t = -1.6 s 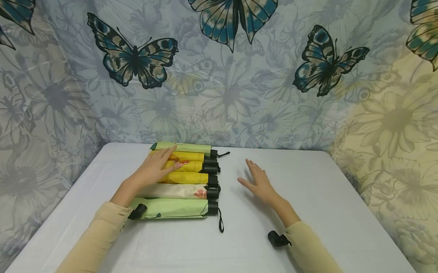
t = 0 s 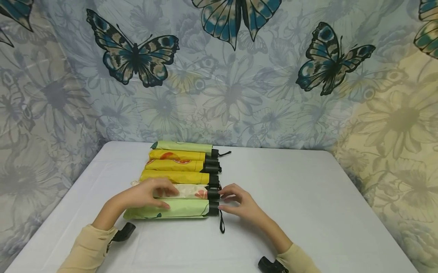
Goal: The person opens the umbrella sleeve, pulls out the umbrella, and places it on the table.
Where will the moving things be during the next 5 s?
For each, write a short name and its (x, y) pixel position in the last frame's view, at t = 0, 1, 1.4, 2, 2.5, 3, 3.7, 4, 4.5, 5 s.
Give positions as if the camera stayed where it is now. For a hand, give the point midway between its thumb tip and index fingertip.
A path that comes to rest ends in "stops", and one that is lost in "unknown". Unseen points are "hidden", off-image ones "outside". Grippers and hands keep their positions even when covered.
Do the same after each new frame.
left hand: (180, 202) (164, 203) stops
right hand: (225, 202) (223, 205) (220, 207) (217, 209) (216, 208) (216, 208) (221, 207) (221, 206) (220, 208) (225, 207)

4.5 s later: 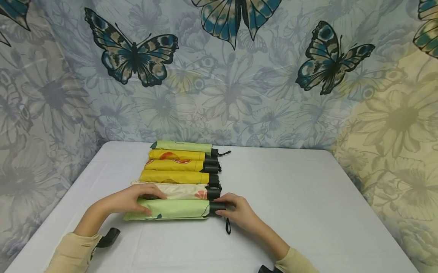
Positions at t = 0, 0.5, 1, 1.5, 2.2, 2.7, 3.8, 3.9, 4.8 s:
black and yellow folded umbrella: (216, 209) (219, 208) (221, 208) (224, 207) (229, 208) (232, 208) (233, 208) (234, 208) (241, 207)
right hand: (220, 208) (226, 207) (231, 206) (237, 205) (248, 206) (252, 205) (253, 206) (254, 206) (271, 203)

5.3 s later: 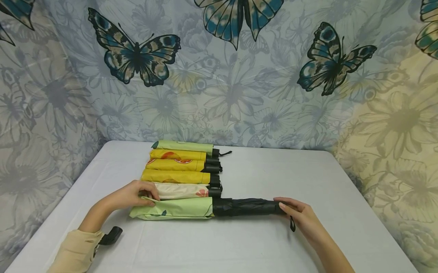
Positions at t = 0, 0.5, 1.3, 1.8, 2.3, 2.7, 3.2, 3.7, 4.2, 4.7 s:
black and yellow folded umbrella: (247, 207) (253, 208) (267, 206) (272, 206) (276, 206) (276, 207) (276, 209) stops
right hand: (283, 203) (293, 203) (308, 202) (315, 202) (319, 203) (319, 204) (318, 206) stops

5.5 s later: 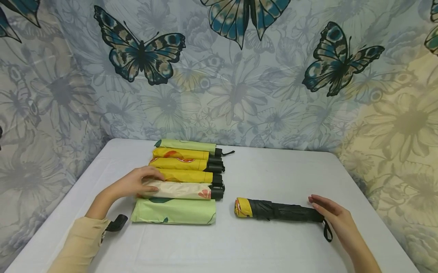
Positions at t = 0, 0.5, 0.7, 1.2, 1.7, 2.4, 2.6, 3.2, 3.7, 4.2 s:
right hand: (320, 201) (302, 186) (290, 182) (268, 182) (254, 181) (241, 182) (237, 184) (227, 186) (222, 187) (219, 191)

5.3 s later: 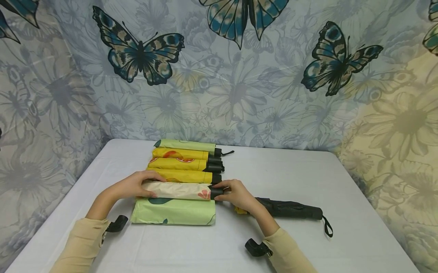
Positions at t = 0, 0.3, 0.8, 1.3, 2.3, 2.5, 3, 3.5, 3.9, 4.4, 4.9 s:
black and green folded umbrella: (217, 193) (217, 193) (220, 192) (224, 191) (227, 190) (228, 189) (233, 189) (237, 189) (237, 189) (238, 189) (242, 189)
right hand: (219, 194) (221, 193) (225, 191) (229, 191) (233, 190) (235, 189) (246, 189) (252, 189) (253, 188) (258, 184) (263, 184)

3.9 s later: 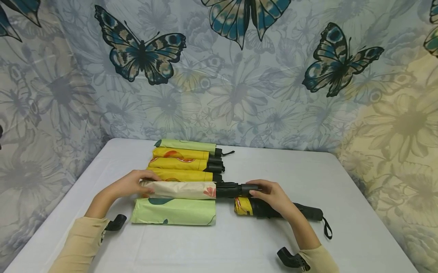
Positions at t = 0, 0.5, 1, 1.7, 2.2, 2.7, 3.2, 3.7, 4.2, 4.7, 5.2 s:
black and green folded umbrella: (237, 190) (239, 189) (242, 189) (245, 189) (248, 189) (249, 189) (249, 188) (251, 186) (254, 184) (262, 183) (270, 184)
right hand: (253, 189) (259, 184) (264, 185) (272, 185) (280, 183) (281, 183) (282, 181) (285, 178) (294, 174) (307, 174) (318, 177)

